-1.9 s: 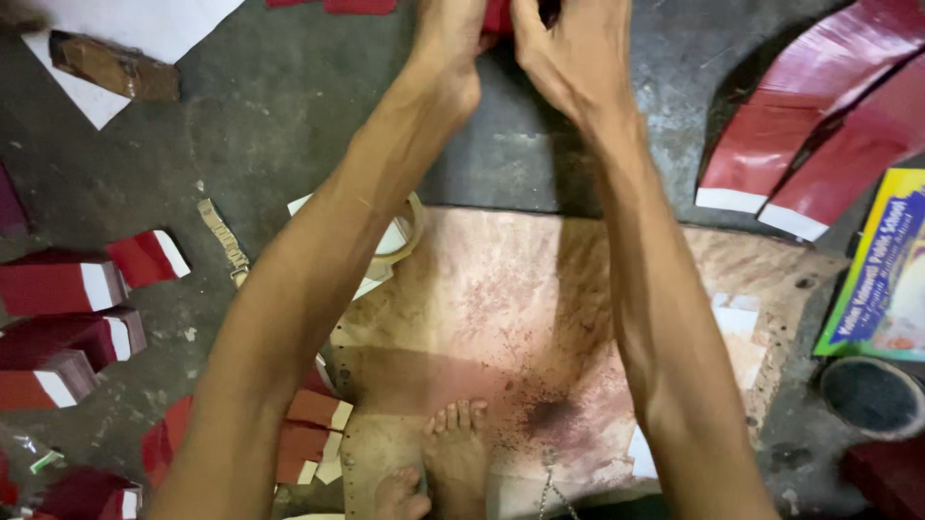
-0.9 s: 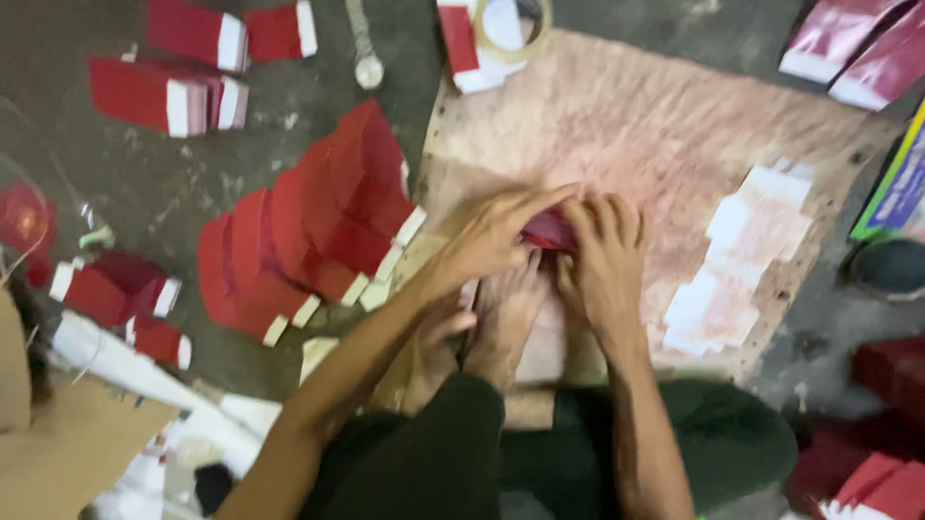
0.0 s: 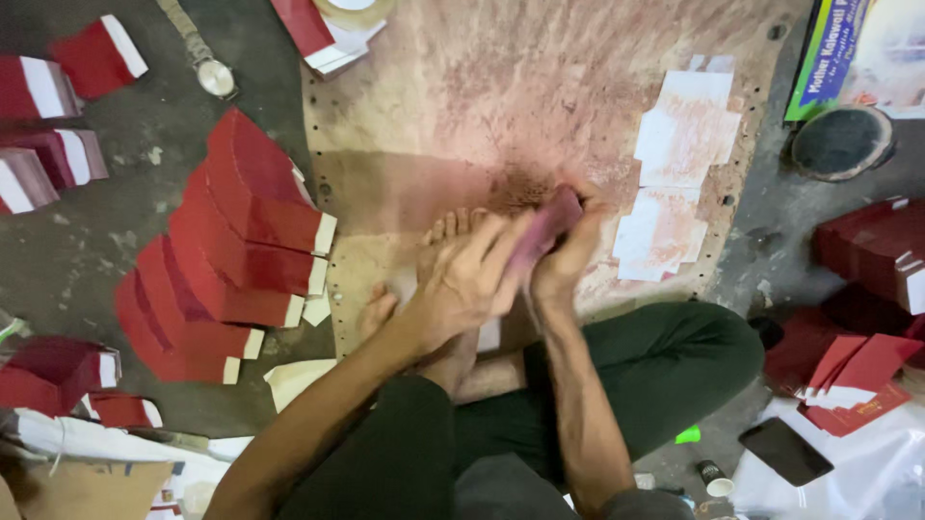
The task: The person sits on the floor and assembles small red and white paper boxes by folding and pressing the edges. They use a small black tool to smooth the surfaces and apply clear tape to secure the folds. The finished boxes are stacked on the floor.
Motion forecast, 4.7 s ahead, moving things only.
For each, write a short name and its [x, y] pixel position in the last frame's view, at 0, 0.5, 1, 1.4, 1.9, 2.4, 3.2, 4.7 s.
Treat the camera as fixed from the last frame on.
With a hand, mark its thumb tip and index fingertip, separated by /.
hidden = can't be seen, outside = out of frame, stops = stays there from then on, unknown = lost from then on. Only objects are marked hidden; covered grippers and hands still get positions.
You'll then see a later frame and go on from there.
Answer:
stack of red paper box blanks: [545, 228] [488, 217] [469, 219] [495, 223] [503, 230] [518, 185] [477, 225] [300, 351]
left hand: [512, 247]/[512, 213] [462, 222]/[461, 192] [474, 239]/[463, 187] [483, 236]/[493, 222] [485, 247]/[495, 236] [471, 235]/[494, 169] [479, 228]/[482, 206] [304, 372]/[287, 354]
right hand: [577, 227]/[549, 204] [398, 372]/[489, 241] [483, 242]/[518, 188] [511, 235]/[525, 198] [519, 226]/[529, 202] [440, 289]/[493, 202] [485, 271]/[513, 207] [357, 358]/[321, 287]

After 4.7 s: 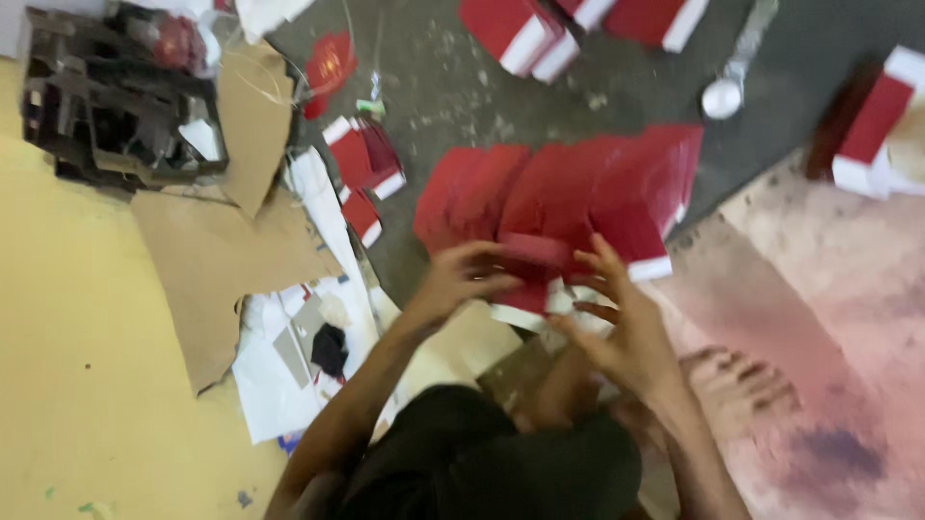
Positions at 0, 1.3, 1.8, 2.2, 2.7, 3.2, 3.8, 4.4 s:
stack of red paper box blanks: [528, 272] [335, 150] [339, 144] stops
stack of white and red paper box blanks: [882, 127] [882, 127] [882, 127] [882, 127] [873, 63] [850, 297] [844, 407] [829, 389]
left hand: [499, 283]/[501, 259] [331, 155]/[327, 150] [325, 179]/[295, 172] [751, 132]/[735, 62] [852, 22]/[836, 26] [814, 267]/[809, 247] [812, 398]/[893, 386] [825, 386]/[881, 359]
right hand: [572, 324]/[606, 249] [560, 285]/[550, 248] [479, 238]/[482, 224] [895, 181]/[904, 205] [875, 120]/[917, 91] [833, 337]/outside [822, 396]/outside [840, 386]/[886, 386]

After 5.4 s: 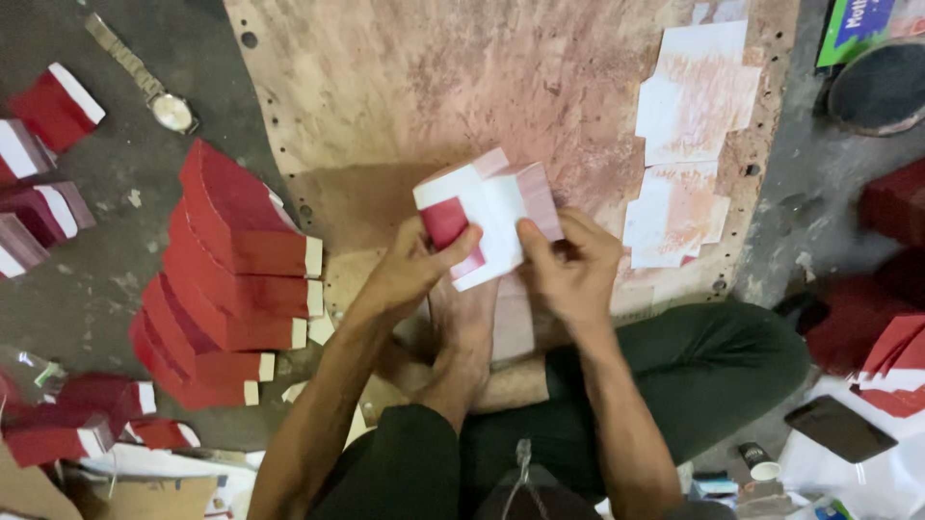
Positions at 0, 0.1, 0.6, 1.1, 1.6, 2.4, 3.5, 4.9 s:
stack of white and red paper box blanks: [481, 217] [463, 208] [499, 202] [542, 226] [588, 208] [573, 193] [559, 200] [581, 213]
left hand: [482, 229]/[487, 209] [484, 222]/[480, 209] [486, 226]/[476, 205] [498, 244]/[483, 220] [546, 226]/[538, 200] [531, 248]/[534, 211] [540, 258]/[561, 223] [543, 259]/[579, 209]
right hand: [528, 219]/[528, 209] [519, 224]/[526, 213] [520, 224]/[530, 219] [547, 235]/[560, 227] [575, 226]/[650, 206] [570, 216]/[644, 185] [571, 234]/[635, 189] [904, 141]/outside

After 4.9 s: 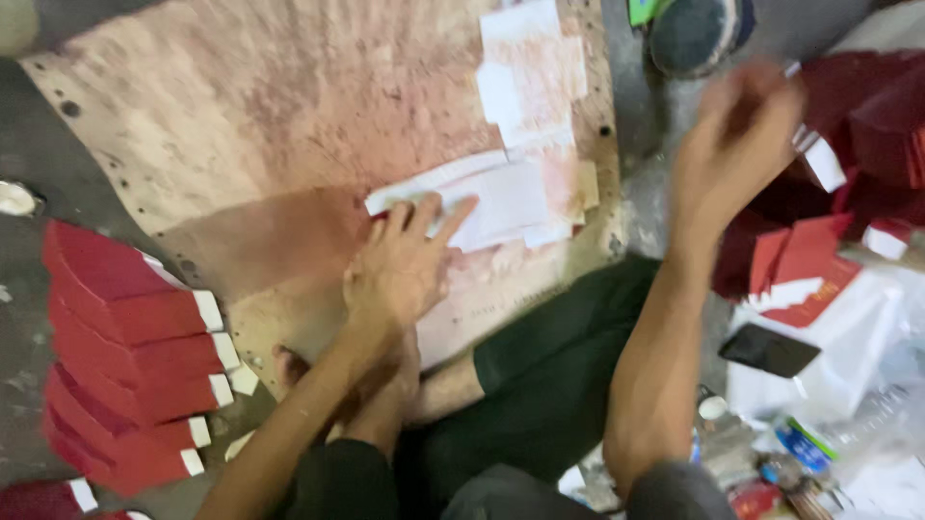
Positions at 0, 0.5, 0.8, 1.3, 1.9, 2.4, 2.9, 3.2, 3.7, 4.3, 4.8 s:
stack of white and red paper box blanks: [462, 202] [460, 202] [451, 197] [442, 209] [446, 205] [443, 204] [438, 219] [447, 208] [445, 210] [459, 198] [455, 203]
round black smoothing tool: [697, 35] outside outside [486, 190] [479, 197] [506, 196] [544, 200] [557, 228] [468, 172] [504, 195] [547, 208]
left hand: [450, 255]/[467, 200] [452, 253]/[447, 220] [447, 245]/[444, 213] [458, 239]/[419, 170] [450, 250]/[418, 169] [439, 237]/[458, 190] [440, 243]/[463, 206] [445, 249]/[443, 189] [452, 257]/[421, 178] [442, 250]/[431, 179] [453, 250]/[483, 210]
right hand: [706, 73]/[746, 55] outside outside [528, 187]/[546, 143] [469, 213]/[497, 167] [491, 192]/[517, 150] [537, 201]/[536, 159] [532, 218]/[540, 167] [465, 215]/[482, 172] [481, 196]/[501, 158] [532, 199]/[545, 159]

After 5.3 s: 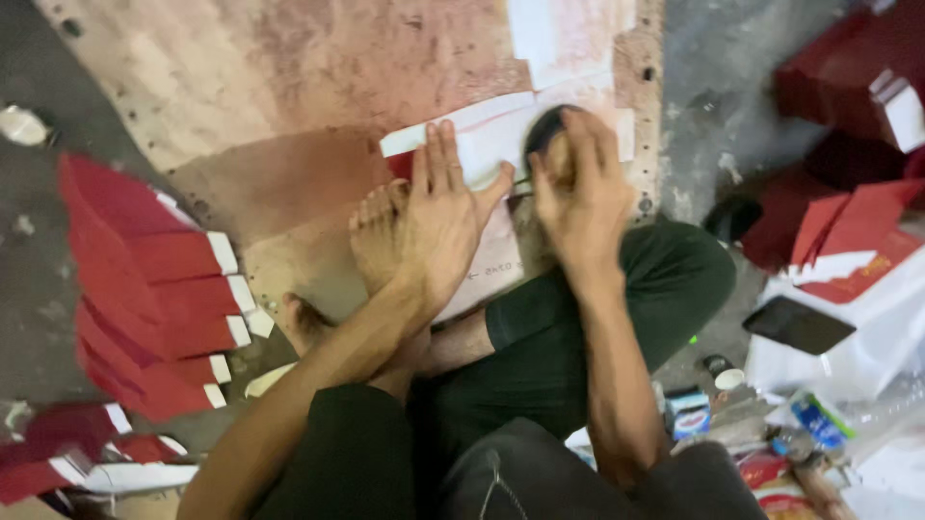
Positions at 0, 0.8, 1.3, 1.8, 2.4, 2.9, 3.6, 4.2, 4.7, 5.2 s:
stack of white and red paper box blanks: [470, 144] [485, 147] [481, 146] [476, 145] [473, 163] [512, 163] [482, 166] [488, 159] [502, 159] [435, 233]
round black smoothing tool: [558, 142] [563, 172] [567, 190] [561, 172] [516, 200] outside outside stops
left hand: [464, 209]/[502, 168] [471, 204]/[507, 163] [472, 195]/[502, 154] [471, 201]/[499, 166] [470, 208]/[440, 110] [466, 188]/[470, 140] [448, 176]/[454, 151] [473, 181]/[498, 115] [457, 155]/[479, 110] [423, 254]/[422, 216]
right hand: [558, 177]/[591, 137] outside [543, 180]/[573, 142] [578, 195]/[630, 166] [491, 184]/[532, 150] outside [504, 212]/[544, 121] [500, 221]/[532, 138] [586, 177]/[632, 133] [477, 230]/[477, 221]

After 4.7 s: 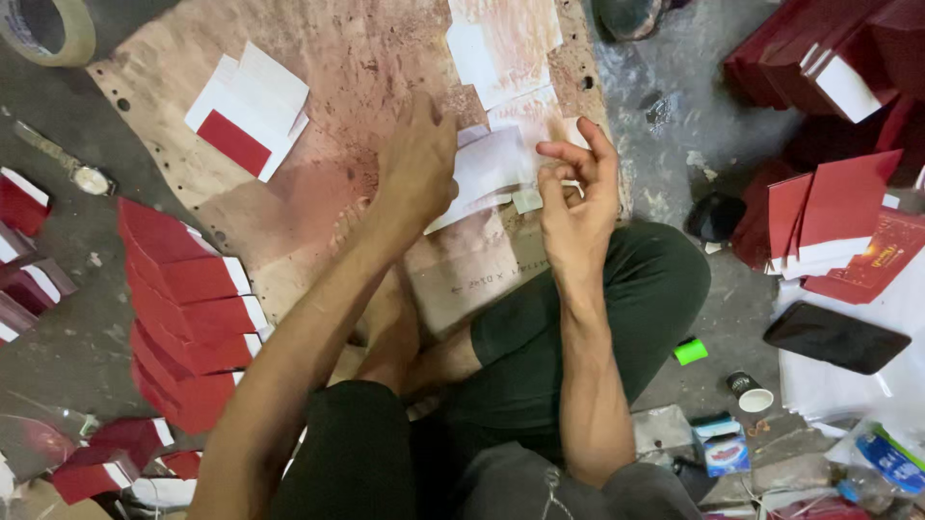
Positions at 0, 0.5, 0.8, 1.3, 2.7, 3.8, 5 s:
stack of white and red paper box blanks: [477, 173] [412, 243] [375, 196] [421, 208] [386, 193] [398, 194] [387, 199]
left hand: [437, 175]/[448, 134] [397, 261]/[402, 230] [388, 219]/[389, 211] [390, 244]/[382, 209] [370, 202]/[357, 174] [366, 224]/[370, 217] [370, 228]/[367, 209]
right hand: [549, 177]/[586, 130] [450, 237]/[452, 230] [430, 199]/[448, 191] [416, 220]/[431, 200] [439, 175]/[437, 164] [460, 211]/[466, 175] [433, 218]/[432, 195]

